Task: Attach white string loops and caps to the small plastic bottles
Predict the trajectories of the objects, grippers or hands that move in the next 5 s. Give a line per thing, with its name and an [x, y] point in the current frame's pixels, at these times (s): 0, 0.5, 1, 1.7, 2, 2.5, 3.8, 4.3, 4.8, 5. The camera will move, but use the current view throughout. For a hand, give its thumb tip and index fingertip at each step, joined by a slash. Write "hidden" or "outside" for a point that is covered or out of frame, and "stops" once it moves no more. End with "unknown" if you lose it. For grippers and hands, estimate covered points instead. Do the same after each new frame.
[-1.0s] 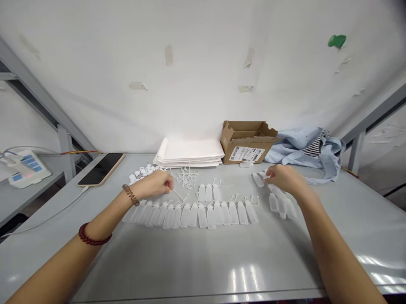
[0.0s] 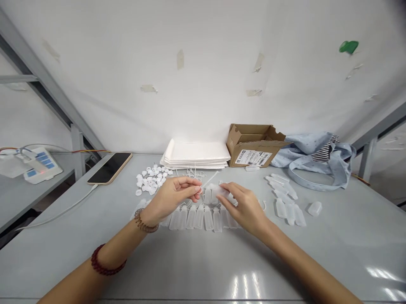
small translucent plastic bottle: [219, 192] [212, 195] [214, 199] [213, 202] [215, 201] [212, 201] [227, 193] [227, 194] stops
white string loop: [209, 180] [211, 178] [210, 190] [227, 194] [229, 195] [228, 191] [234, 188] stops
left hand: [202, 187]/[202, 188] [204, 187]/[206, 186] [208, 190]/[212, 193] [210, 194]/[216, 189] [213, 206]/[216, 187] [216, 211]/[216, 190] [237, 204]/[228, 190] [237, 201]/[228, 192] [218, 181]/[225, 185] [218, 181]/[225, 185]
right hand: [221, 195]/[219, 188] [216, 202]/[213, 194] [212, 205]/[211, 200] [215, 204]/[206, 193] [217, 201]/[209, 193] [218, 198]/[213, 190] [248, 187]/[243, 191] [247, 188]/[242, 193] [241, 186]/[232, 188] [240, 187]/[231, 189]

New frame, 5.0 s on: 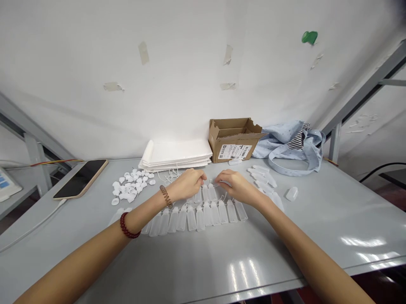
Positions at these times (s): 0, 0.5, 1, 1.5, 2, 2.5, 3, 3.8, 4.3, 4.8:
small translucent plastic bottle: [235, 161] [235, 161] [235, 160] [235, 159] [200, 177] [195, 183] [193, 187] [197, 192] [191, 196] [190, 196]
white string loop: hidden hidden [178, 181] [180, 184] [166, 173] [180, 180] [185, 184] [199, 184] [202, 180] [201, 185]
left hand: [200, 179]/[207, 182] [173, 170]/[179, 173] [176, 188]/[177, 191] [180, 185]/[181, 189] [163, 166]/[167, 166] [179, 179]/[182, 174] [187, 187]/[189, 183] [195, 202]/[195, 178] [194, 204]/[195, 184] [192, 206]/[195, 184]
right hand: [222, 182]/[213, 185] [240, 168]/[230, 163] [245, 171]/[232, 166] [236, 162]/[229, 159] [205, 183]/[212, 184] [200, 189]/[209, 190] [197, 194]/[204, 195] [201, 191]/[201, 186] [196, 197]/[201, 180] [213, 181]/[208, 184]

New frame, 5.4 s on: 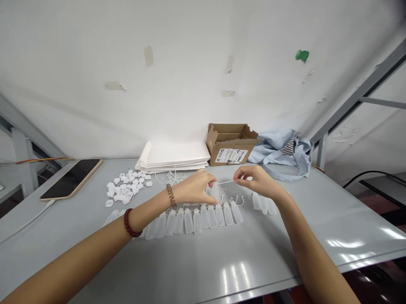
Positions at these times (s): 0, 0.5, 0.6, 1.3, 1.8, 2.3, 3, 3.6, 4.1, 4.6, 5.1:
small translucent plastic bottle: hidden hidden hidden [250, 176] [250, 176] [250, 176] [250, 176] [237, 171] [212, 181] [197, 196] [197, 201]
white string loop: [226, 182] [225, 184] [225, 184] [220, 183] [218, 184] [223, 188] [223, 188] [223, 188] hidden hidden hidden
white string loop: hidden hidden hidden hidden hidden hidden [176, 183] [159, 167] [163, 172] [193, 190] [195, 196]
left hand: [218, 205]/[215, 190] [222, 203]/[214, 190] [222, 204]/[214, 190] [222, 202]/[213, 190] [222, 200]/[213, 191] [206, 176]/[203, 181] [176, 191]/[174, 196] [154, 162]/[153, 163] [156, 159]/[157, 163] [193, 193]/[192, 190] [198, 201]/[195, 199]
right hand: [237, 180]/[235, 184] [237, 183]/[233, 185] [237, 184]/[232, 186] [226, 185]/[216, 185] [223, 185]/[215, 187] [231, 180]/[225, 182] [254, 184]/[251, 183] [233, 170]/[231, 166] [212, 184]/[209, 178] [201, 201]/[197, 185] [198, 207]/[189, 195]

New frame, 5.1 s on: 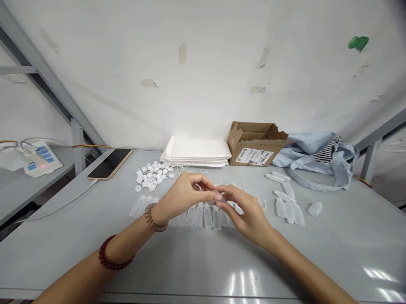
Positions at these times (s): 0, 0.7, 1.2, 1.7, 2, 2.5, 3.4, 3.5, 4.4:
small translucent plastic bottle: [219, 197] [226, 197] [233, 183] [248, 190] stops
small translucent plastic bottle: [288, 189] [288, 189] hidden hidden hidden hidden [284, 194] [282, 194] [226, 196]
white string loop: [216, 192] [230, 184] [246, 177] [258, 184] [254, 186] [255, 189] stops
left hand: [221, 197]/[217, 195] [229, 215]/[227, 183] [239, 196]/[238, 174] [252, 203]/[243, 186] [251, 205]/[241, 187] [250, 206]/[240, 187] [186, 175]/[187, 178] [183, 177]/[185, 180] [192, 172]/[192, 176]
right hand: [220, 203]/[213, 190] [228, 190]/[218, 188] [253, 177]/[250, 170] [266, 184]/[261, 186] [263, 185]/[257, 187] [262, 185]/[256, 187] [292, 196]/[285, 195] [289, 197]/[282, 195] [224, 199]/[220, 191]

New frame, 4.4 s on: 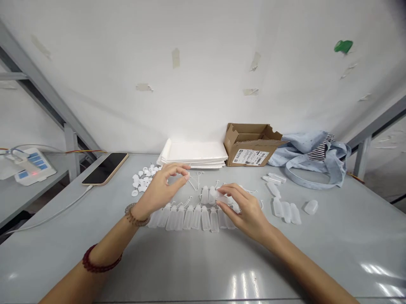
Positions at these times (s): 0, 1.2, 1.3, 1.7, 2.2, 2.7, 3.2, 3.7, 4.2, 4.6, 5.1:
small translucent plastic bottle: [223, 198] [215, 199] [216, 202] [217, 200] [213, 202] [213, 187] [194, 183] [197, 191] stops
white string loop: [190, 182] [205, 191] [207, 196] [209, 197] [204, 220] [211, 177] [199, 173] [204, 182] [203, 184] [192, 183] [192, 183]
left hand: [189, 175]/[189, 179] [205, 194]/[205, 192] [209, 199]/[212, 195] [209, 195]/[212, 195] [212, 196]/[211, 206] [212, 202]/[213, 176] [196, 192]/[198, 177] [200, 202]/[199, 184] [200, 205]/[200, 186] [193, 175]/[194, 176] [195, 177]/[196, 180]
right hand: [221, 202]/[217, 194] [217, 208]/[214, 196] [217, 209]/[215, 194] [219, 207]/[217, 195] [221, 209]/[209, 193] [215, 184]/[206, 181] [202, 181]/[198, 170] [212, 182]/[209, 183] [211, 183]/[207, 185] [216, 171]/[212, 175] [257, 166]/[254, 166]

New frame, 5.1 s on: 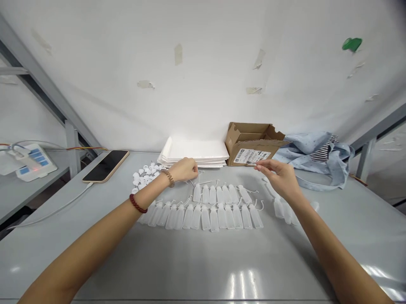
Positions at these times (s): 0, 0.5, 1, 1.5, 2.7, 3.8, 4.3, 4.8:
small translucent plastic bottle: [197, 193] [197, 186] [183, 177] [196, 187] [197, 187] [196, 188] [171, 174] [191, 187]
white string loop: [204, 182] [201, 178] [199, 183] [204, 180] [201, 177] [204, 181] [184, 168] [196, 177]
left hand: [195, 176]/[196, 179] [199, 191]/[189, 190] [188, 175]/[177, 184] [200, 189]/[194, 191] [204, 199]/[200, 172] [201, 200]/[198, 181] [175, 185]/[172, 164] [196, 198]/[194, 179]
right hand: [258, 166]/[255, 166] [205, 180]/[202, 180] [207, 184]/[202, 184] [210, 181]/[203, 183] [209, 182]/[194, 179] [210, 180]/[204, 183] [189, 172]/[187, 171] [198, 178]/[197, 181]

